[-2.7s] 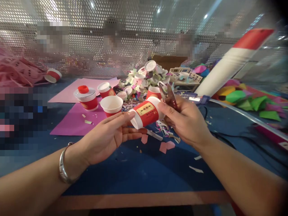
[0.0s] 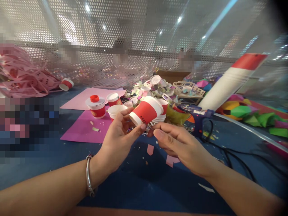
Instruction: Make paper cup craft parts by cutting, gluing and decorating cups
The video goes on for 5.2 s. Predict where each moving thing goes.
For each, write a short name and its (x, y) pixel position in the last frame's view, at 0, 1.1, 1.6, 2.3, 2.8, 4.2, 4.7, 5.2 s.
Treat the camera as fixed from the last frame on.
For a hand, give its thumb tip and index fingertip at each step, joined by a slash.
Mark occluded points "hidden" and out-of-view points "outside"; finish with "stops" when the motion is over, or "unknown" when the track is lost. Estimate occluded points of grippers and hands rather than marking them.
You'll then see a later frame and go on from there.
red and white paper cup: (146, 112) (144, 112) (144, 112) (142, 111) (142, 112) (145, 111) (152, 115) (152, 117)
metal scissors: (152, 127) (150, 129) (150, 128) (149, 128) (149, 129) (151, 128) (156, 135) (156, 136)
left hand: (148, 123)/(139, 109) (146, 125)/(134, 111) (144, 123)/(133, 111) (145, 123)/(131, 111) (145, 125)/(132, 112) (146, 124)/(133, 115) (151, 134)/(139, 121) (154, 135)/(137, 124)
right hand: (155, 131)/(154, 142) (153, 128)/(154, 143) (153, 127)/(156, 142) (153, 128)/(154, 143) (152, 127)/(154, 142) (155, 126)/(153, 142) (156, 126)/(163, 144) (156, 125)/(159, 145)

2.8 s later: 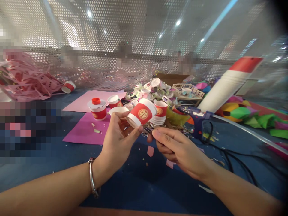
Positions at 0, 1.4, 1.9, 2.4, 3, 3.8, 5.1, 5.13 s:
red and white paper cup: (142, 113) (144, 112) (152, 117) (152, 119) stops
metal scissors: (148, 130) (151, 129) (156, 136) (156, 137) (155, 135) hidden hidden hidden
left hand: (145, 126)/(132, 114) (146, 125)/(133, 117) (151, 135)/(139, 123) (154, 136)/(138, 125) (142, 122)/(138, 125) (140, 123)/(139, 124) (147, 128)/(139, 127) (148, 128)/(140, 127)
right hand: (152, 129)/(154, 143) (154, 127)/(153, 143) (155, 127)/(162, 145) (155, 126)/(158, 146) (155, 126)/(155, 146) (156, 127)/(158, 149) (155, 130)/(159, 152) (155, 130)/(160, 152)

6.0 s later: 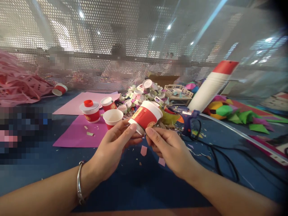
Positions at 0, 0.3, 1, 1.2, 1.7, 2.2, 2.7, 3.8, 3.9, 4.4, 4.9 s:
left hand: (136, 123)/(138, 123) (139, 127)/(135, 122) (140, 125)/(139, 119) (141, 128)/(139, 119) (143, 132)/(133, 117) (141, 128)/(142, 121) (144, 132)/(138, 116) (141, 129)/(134, 116) (141, 127)/(137, 117) (143, 132)/(135, 117) (142, 130)/(134, 115)

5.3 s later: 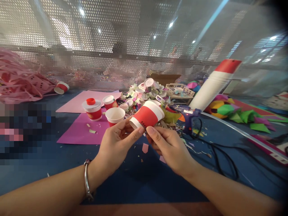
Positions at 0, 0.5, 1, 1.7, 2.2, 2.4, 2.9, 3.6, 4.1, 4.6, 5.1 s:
left hand: (145, 127)/(145, 121) (144, 128)/(144, 126) (144, 128)/(143, 124) (146, 129)/(144, 124) (145, 129)/(144, 126) (147, 131)/(144, 124) (148, 131)/(143, 124) (143, 125)/(140, 116) (143, 126)/(144, 131) (145, 128)/(141, 115) (146, 131)/(142, 117)

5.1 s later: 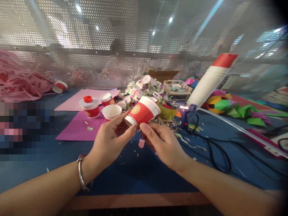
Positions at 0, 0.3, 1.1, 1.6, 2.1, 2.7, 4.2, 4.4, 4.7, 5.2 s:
red and white paper cup: (143, 112) (143, 112) (140, 107) (138, 107) (131, 105) (128, 113) (147, 112) (153, 103) (152, 101) (149, 104)
metal scissors: hidden hidden (145, 121) (155, 117) (158, 115) (152, 125) (172, 109) (177, 99) (172, 91) (163, 96)
round white paper cup base: hidden hidden (128, 119) (134, 132) (132, 131) (135, 143) (142, 151) (141, 146) (134, 135) (134, 131)
left hand: (140, 125)/(137, 113) (140, 123)/(140, 117) (136, 121)/(134, 111) (140, 127)/(144, 123) (135, 124)/(140, 123) (139, 131)/(141, 143) (150, 146)/(156, 140) (147, 141)/(153, 132) (138, 127)/(137, 127) (135, 123)/(137, 123)
right hand: (141, 124)/(145, 141) (141, 123)/(147, 140) (146, 119)/(150, 134) (148, 119)/(153, 124) (151, 116)/(153, 120) (149, 130)/(145, 118) (161, 110)/(164, 109) (167, 104)/(171, 101) (164, 98)/(169, 96) (162, 95)/(163, 93)

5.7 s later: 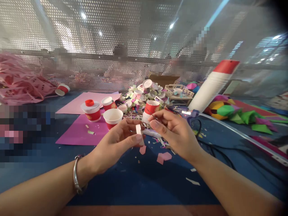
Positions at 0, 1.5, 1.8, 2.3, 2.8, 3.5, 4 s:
metal scissors: (159, 122) (145, 133) (145, 133) (147, 132) (142, 129) stops
round white paper cup base: (140, 134) (133, 129) (132, 129) (133, 126) (132, 125) (131, 127) (134, 128)
left hand: (143, 134)/(142, 125) (143, 137)/(130, 124) (142, 136)/(129, 125) (141, 132)/(131, 122) (136, 131)/(137, 113) (133, 136)/(141, 116) (138, 134)/(139, 118)
right hand: (150, 122)/(150, 122) (139, 139)/(147, 145) (138, 137)/(146, 144) (140, 137)/(146, 141) (143, 131)/(152, 144) (143, 136)/(153, 148) (145, 135)/(152, 147)

